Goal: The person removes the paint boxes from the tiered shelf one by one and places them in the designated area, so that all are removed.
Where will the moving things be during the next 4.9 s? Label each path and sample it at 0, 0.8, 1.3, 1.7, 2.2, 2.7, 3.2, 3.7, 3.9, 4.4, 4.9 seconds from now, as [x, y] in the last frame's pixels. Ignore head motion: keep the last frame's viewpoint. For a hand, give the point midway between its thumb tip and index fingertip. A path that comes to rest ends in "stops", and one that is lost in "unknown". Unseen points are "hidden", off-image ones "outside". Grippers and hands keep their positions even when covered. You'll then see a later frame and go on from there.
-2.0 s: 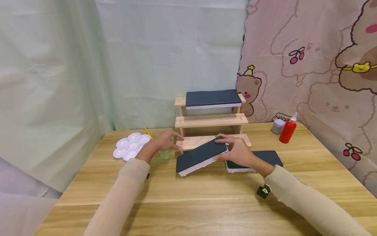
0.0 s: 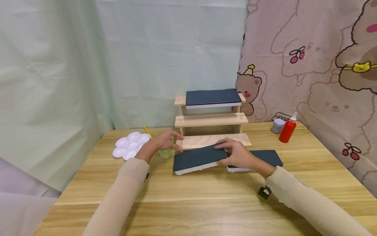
right hand: [209, 156] [207, 162] [208, 163] [208, 165] [209, 166] [209, 166] [209, 165] [212, 164] [212, 163] [214, 155] [217, 142]

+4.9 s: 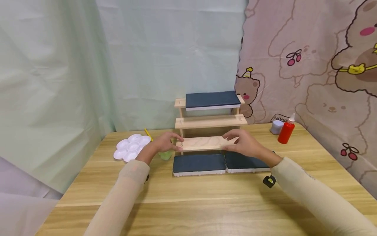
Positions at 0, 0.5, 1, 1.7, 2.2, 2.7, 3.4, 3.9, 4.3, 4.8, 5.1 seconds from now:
wide paint box with dark blue lid: [213, 100] [213, 100] [213, 100] [213, 100] [213, 100] [213, 100] [212, 103] [207, 106] stops
right hand: [217, 143] [221, 131] [223, 120] [228, 112] [228, 107] [227, 106] [227, 107] [221, 107] [220, 107] [220, 109] [221, 111]

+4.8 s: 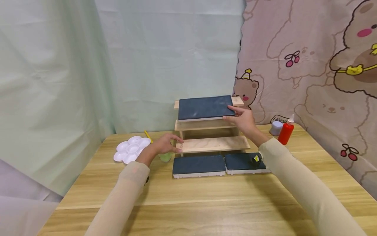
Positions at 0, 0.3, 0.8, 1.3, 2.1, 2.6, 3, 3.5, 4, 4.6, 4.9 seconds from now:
wide paint box with dark blue lid: [206, 108] [207, 109] [208, 111] [209, 114] [210, 121] [211, 126] [210, 130] [211, 134] [211, 141] [213, 148] [213, 152]
right hand: [219, 111] [220, 112] [222, 115] [224, 118] [226, 125] [227, 129] [227, 131] [228, 136] [230, 142] [231, 149] [232, 153]

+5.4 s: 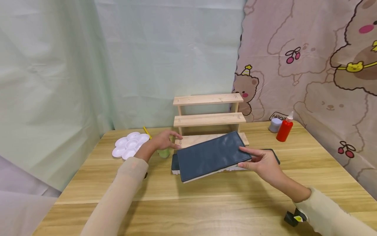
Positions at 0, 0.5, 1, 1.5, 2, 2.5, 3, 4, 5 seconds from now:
wide paint box with dark blue lid: [213, 157] [214, 164] [213, 171] [213, 177] [212, 181] [211, 183] [209, 186] [206, 187] [204, 186]
right hand: [233, 157] [234, 163] [234, 169] [232, 174] [230, 178] [230, 185] [230, 192] [226, 195] [224, 196]

